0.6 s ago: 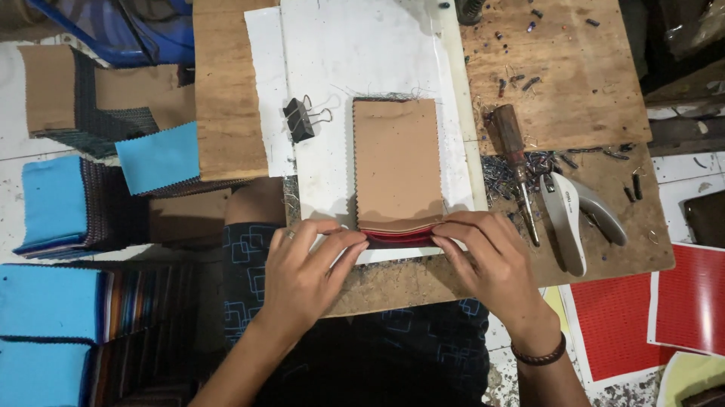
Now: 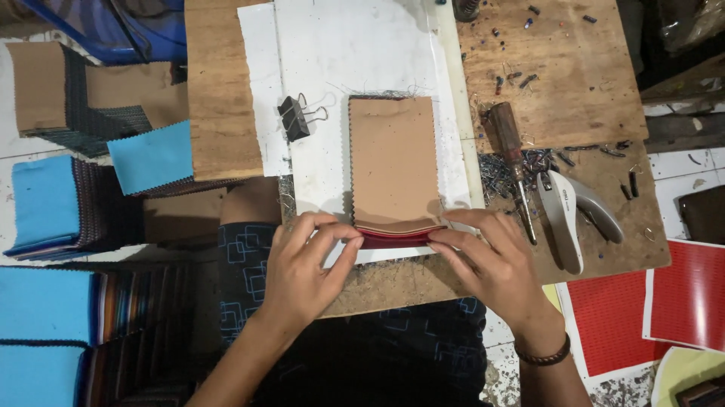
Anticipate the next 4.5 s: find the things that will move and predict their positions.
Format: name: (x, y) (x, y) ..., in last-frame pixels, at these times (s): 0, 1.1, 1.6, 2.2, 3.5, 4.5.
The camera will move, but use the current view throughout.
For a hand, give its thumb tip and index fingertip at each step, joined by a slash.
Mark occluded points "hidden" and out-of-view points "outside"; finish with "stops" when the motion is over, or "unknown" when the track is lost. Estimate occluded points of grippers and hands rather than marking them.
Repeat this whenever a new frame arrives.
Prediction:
right hand: (434, 244)/(433, 236) (437, 238)/(436, 232) (443, 233)/(432, 237) (434, 245)/(430, 239) (432, 239)/(434, 228) (421, 248)/(426, 230)

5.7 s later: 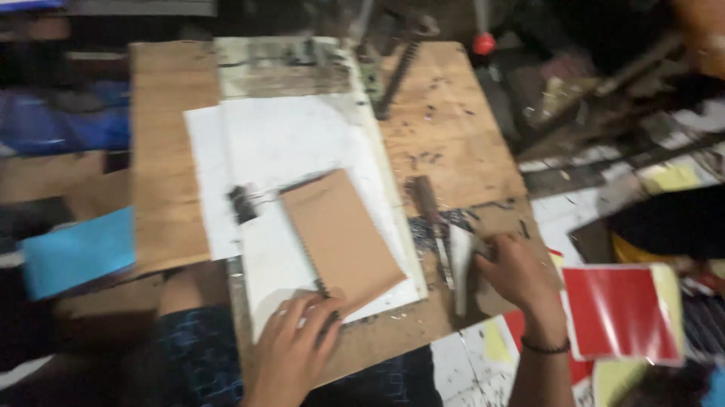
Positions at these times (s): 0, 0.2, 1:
stack of fabric swatches with tan top: (342, 241) (343, 240) (343, 256)
grey and white plier stapler: (468, 258) (461, 249) (326, 222)
left hand: (337, 322)/(336, 303) (346, 329)/(336, 302) (296, 217)/(294, 205)
right hand: (480, 257)/(481, 243) (469, 251)/(476, 246) (322, 227)/(319, 211)

